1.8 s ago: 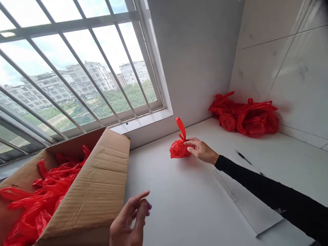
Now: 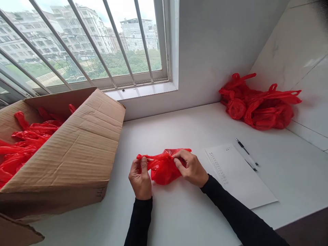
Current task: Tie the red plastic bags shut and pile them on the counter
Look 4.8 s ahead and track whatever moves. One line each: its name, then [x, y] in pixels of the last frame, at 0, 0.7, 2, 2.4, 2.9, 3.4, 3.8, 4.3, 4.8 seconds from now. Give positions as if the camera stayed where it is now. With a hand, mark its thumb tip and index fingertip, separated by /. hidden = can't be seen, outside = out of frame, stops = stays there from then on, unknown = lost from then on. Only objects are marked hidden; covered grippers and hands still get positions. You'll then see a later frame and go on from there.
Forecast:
left hand: [145, 159]/[146, 159] [162, 162]/[163, 163] [154, 168]/[149, 159] [150, 163]/[152, 171] [149, 164]/[151, 163] [162, 165]/[158, 167] [154, 162]/[156, 163] [157, 165]/[160, 165] [150, 163]/[154, 157]
right hand: [177, 161]/[173, 161] [180, 155]/[178, 156] [189, 163]/[193, 158] [174, 164]/[173, 165] [171, 170]/[171, 169] [176, 166]/[175, 169] [176, 168]/[174, 157] [173, 164]/[173, 161] [169, 172]/[169, 164]

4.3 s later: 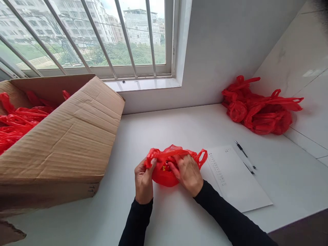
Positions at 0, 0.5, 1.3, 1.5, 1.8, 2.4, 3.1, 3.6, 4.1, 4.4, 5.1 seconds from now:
left hand: [155, 162]/[158, 162] [148, 160]/[152, 153] [146, 160]/[149, 157] [146, 160]/[148, 156] [148, 160]/[152, 157] [164, 161]/[163, 169] [150, 160]/[153, 156] [161, 165]/[164, 171] [158, 161]/[160, 163] [156, 162]/[159, 167] [157, 163]/[159, 171]
right hand: [172, 162]/[172, 159] [166, 170]/[167, 162] [168, 173]/[166, 163] [169, 168]/[166, 163] [175, 160]/[174, 161] [174, 160]/[176, 164] [167, 168]/[164, 162] [180, 160]/[183, 168] [180, 157]/[178, 163] [178, 158]/[176, 155] [180, 157]/[173, 160]

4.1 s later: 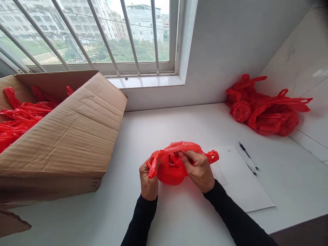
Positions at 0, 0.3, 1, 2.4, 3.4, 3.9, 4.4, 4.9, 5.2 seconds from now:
red snack packet with black lettering: hidden hidden hidden hidden hidden [182, 154] [176, 159] stops
left hand: [159, 159]/[162, 161] [157, 160]/[161, 165] [159, 161]/[160, 168] [159, 160]/[162, 163] [167, 163]/[165, 167] [163, 156]/[161, 169] [161, 158]/[163, 165] [159, 158]/[158, 169] [159, 158]/[158, 169]
right hand: [182, 155]/[179, 161] [180, 157]/[178, 154] [182, 156]/[174, 159] [178, 156]/[178, 153] [187, 164]/[187, 166] [189, 151]/[187, 148] [181, 157]/[178, 152] stops

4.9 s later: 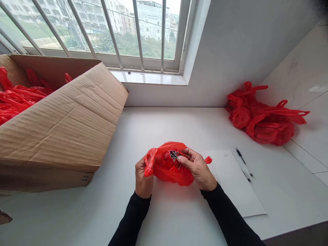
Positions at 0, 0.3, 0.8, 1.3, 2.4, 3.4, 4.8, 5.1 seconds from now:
red plastic bag: [171, 165] [171, 165] [171, 165] [172, 165] [176, 163] [223, 238] hidden hidden
left hand: [156, 155]/[155, 167] [157, 155]/[154, 167] [156, 156]/[157, 166] [157, 155]/[159, 147] unknown
right hand: [179, 156]/[175, 152] [178, 158]/[177, 152] [179, 158]/[177, 152] [180, 155]/[179, 151] [190, 152]/[186, 147] [229, 179]/[220, 166] unknown

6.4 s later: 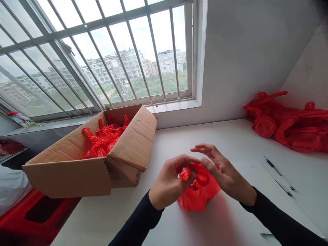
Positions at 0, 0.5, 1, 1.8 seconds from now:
left hand: [197, 174]/[202, 165] [182, 170]/[192, 158] [177, 197]/[180, 178] [195, 196]/[197, 179]
right hand: [203, 161]/[196, 152] [196, 164]/[195, 170] [212, 171]/[217, 174] [205, 197]/[194, 179]

